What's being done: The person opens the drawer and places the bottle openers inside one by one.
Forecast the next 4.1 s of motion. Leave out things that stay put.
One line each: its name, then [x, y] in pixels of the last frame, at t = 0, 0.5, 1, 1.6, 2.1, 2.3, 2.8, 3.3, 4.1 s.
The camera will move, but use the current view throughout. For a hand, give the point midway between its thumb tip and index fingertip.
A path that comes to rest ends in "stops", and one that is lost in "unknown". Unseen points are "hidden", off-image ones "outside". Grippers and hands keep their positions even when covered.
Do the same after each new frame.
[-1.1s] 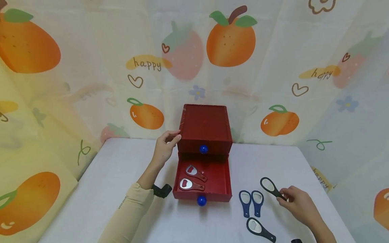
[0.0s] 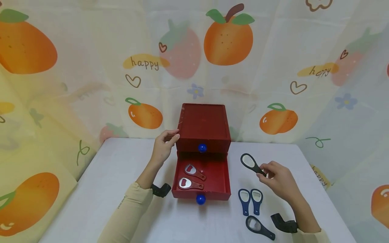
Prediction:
black bottle opener: [252, 165] [240, 159] [228, 157] [216, 161] [212, 164] [210, 163] [208, 164] [206, 165] [209, 167]
right hand: [255, 173] [243, 167] [231, 164] [220, 168] [214, 170] [213, 171] [211, 170] [210, 170] [213, 168]

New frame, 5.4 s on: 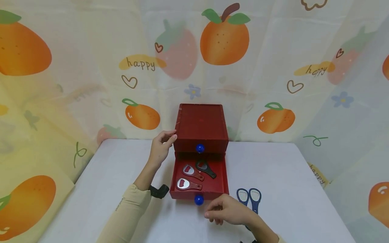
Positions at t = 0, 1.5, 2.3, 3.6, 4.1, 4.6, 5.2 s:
red middle drawer with blue knob: [200, 180] [201, 173] [200, 159] stops
red bottom drawer with blue knob: hidden hidden [194, 168] [198, 168] [198, 168] [199, 172] [200, 180]
right hand: [201, 214] [194, 189] [193, 163] [197, 172] [195, 172] [194, 177] [195, 191]

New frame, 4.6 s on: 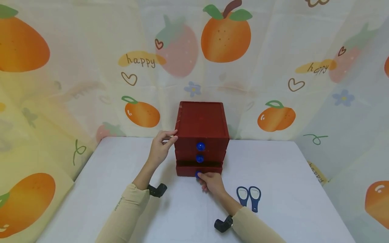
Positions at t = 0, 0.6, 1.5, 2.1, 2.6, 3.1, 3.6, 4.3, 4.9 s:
red bottom drawer with blue knob: [199, 170] [200, 178] [200, 183] stops
blue bottle opener: [243, 197] [243, 197] [243, 197] [243, 197] [243, 197] [241, 196] [238, 193] [238, 192] [240, 180]
right hand: [194, 176] [195, 189] [196, 203] [217, 208] [236, 207] [239, 211] [241, 204] [241, 202] [242, 190]

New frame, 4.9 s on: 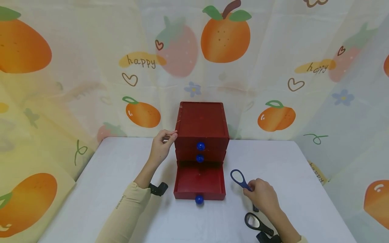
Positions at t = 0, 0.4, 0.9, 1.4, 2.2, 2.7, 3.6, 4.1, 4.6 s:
blue bottle opener: [240, 180] [234, 173] [218, 169] [206, 172] [192, 179] [190, 185] stops
blue bottle opener: [255, 207] [255, 207] [255, 207] [255, 207] [255, 207] [255, 207] [255, 207] [255, 207] [253, 194]
right hand: [242, 190] [236, 183] [221, 177] [210, 178] [197, 183] [193, 186] [222, 180] [247, 195] [251, 205]

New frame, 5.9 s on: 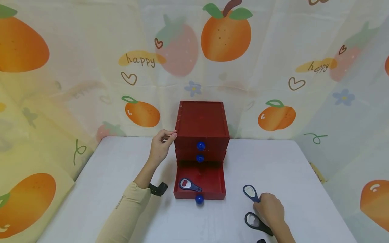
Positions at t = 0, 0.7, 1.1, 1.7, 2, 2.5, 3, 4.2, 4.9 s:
blue bottle opener: [252, 194] [248, 185] [240, 180] [226, 175] [219, 174] [208, 173] [200, 173] [192, 174] [193, 175]
right hand: [254, 205] [250, 194] [243, 189] [228, 182] [223, 181] [212, 179] [204, 179] [195, 177] [208, 179]

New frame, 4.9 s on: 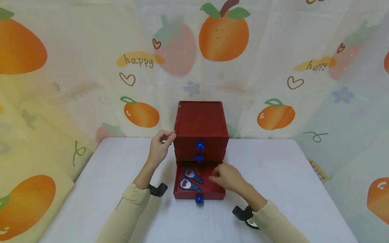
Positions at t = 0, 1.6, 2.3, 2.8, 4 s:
black bottle opener: [253, 223] [257, 222] [254, 216] [250, 209] [222, 176]
right hand: [208, 179] [262, 228] [260, 224] [256, 217] [227, 183]

